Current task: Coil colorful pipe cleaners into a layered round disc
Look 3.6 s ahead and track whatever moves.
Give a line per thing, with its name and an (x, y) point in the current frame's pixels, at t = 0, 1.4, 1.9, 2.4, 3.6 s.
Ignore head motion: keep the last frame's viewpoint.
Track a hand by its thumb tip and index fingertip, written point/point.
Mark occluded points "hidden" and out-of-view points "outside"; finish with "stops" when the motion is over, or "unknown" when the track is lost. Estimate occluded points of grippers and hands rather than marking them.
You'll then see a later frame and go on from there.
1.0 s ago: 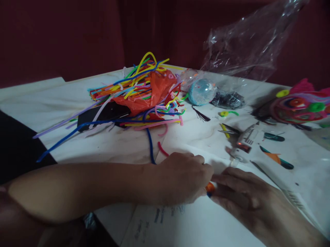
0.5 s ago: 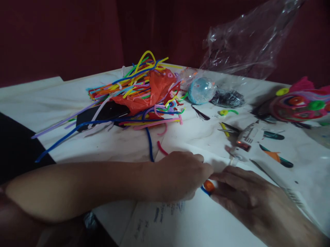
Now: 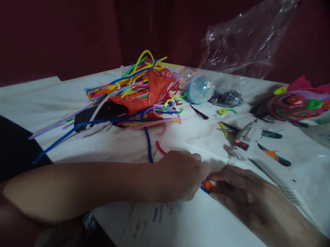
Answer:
left hand: (199, 180)/(199, 181) (199, 183)/(198, 179) (201, 183)/(212, 183) (203, 183)/(201, 189) (198, 179)/(201, 182)
right hand: (214, 184)/(209, 184) (222, 185)/(209, 185) unknown

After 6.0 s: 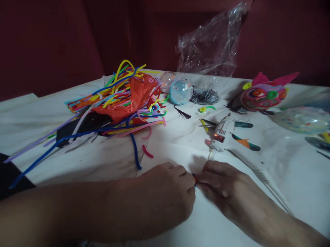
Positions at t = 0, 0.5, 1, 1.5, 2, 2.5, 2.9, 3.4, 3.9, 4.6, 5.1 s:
orange and blue pipe cleaner coil: (194, 178) (195, 182) (196, 185) (194, 176) (195, 177) (194, 179) (194, 179) stops
left hand: (177, 199)/(177, 204) (186, 205)/(184, 202) (187, 188)/(191, 187) (188, 194)/(191, 192) (190, 205)/(189, 199) (194, 223)/(193, 195) (197, 233)/(193, 189) (192, 228)/(189, 195) (190, 222)/(188, 196) (191, 221)/(184, 197) (195, 231)/(183, 198)
right hand: (204, 180)/(201, 189) (205, 181)/(199, 189) (204, 180)/(198, 189) (205, 182)/(200, 191) (203, 180)/(199, 189) (204, 180)/(202, 190) (203, 179)/(202, 191) (205, 180)/(198, 189) (205, 179)/(198, 188) (210, 180)/(195, 179) (205, 179)/(189, 183)

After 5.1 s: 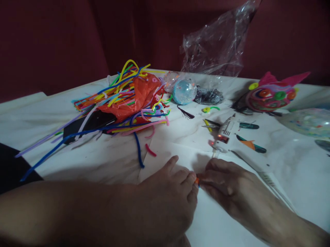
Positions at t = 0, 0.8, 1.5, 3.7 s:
left hand: (197, 230)/(186, 196) (188, 212)/(187, 194) (195, 225)/(188, 197) (187, 231)/(183, 195)
right hand: (208, 179)/(192, 183) (206, 181)/(197, 189) (205, 180)/(199, 192) (213, 183)/(203, 187)

